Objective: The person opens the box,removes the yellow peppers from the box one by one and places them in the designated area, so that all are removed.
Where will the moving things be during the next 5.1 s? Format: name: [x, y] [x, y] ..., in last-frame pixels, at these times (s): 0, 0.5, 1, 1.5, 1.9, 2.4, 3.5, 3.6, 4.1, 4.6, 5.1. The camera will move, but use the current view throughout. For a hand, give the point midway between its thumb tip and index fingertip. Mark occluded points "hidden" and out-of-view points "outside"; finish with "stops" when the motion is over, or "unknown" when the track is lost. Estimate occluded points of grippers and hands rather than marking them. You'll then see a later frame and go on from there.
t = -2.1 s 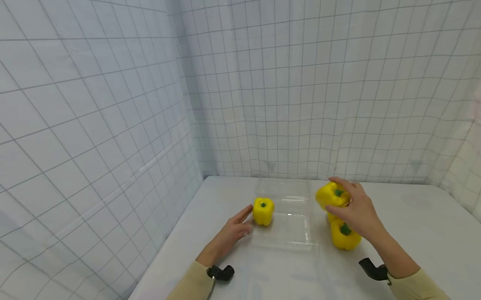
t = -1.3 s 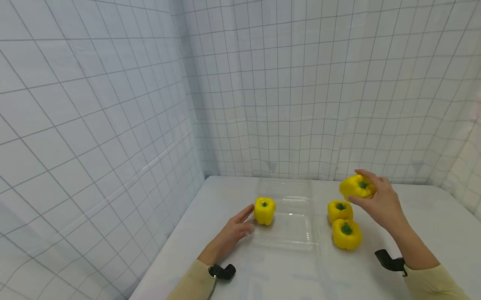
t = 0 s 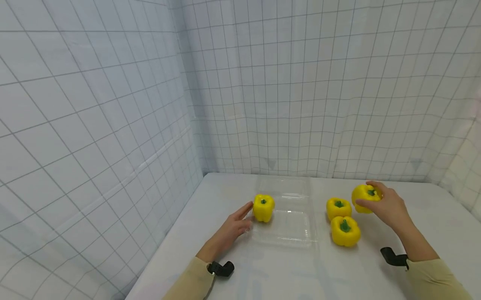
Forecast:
yellow bell pepper: [366, 198] [366, 207] [366, 210] stops
right hand: [355, 191] [354, 199] [353, 203] [352, 206] [352, 206] [353, 198] [316, 193] [312, 193] [294, 195] [276, 200] [261, 204]

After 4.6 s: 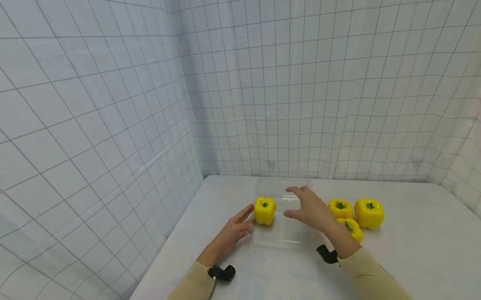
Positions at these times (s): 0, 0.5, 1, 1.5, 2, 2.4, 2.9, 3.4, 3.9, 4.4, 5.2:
yellow bell pepper: [265, 211] [265, 211] [264, 211] [265, 211] [267, 211] [271, 205] [279, 203] [293, 203] [307, 200] [320, 196] [338, 198]
right hand: [277, 202] [262, 207] [256, 207] [256, 209] [258, 208] [263, 205] [270, 201] [283, 202] [298, 199] [312, 195] [330, 197]

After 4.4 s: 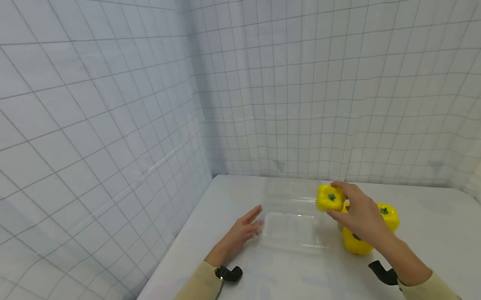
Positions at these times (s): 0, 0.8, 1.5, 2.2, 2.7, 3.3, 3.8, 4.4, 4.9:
yellow bell pepper: [331, 199] [350, 202] [368, 205] [388, 217] [396, 224] [399, 235] [395, 240] stops
right hand: [322, 198] [342, 201] [359, 204] [380, 215] [387, 223] [388, 233] [385, 237] stops

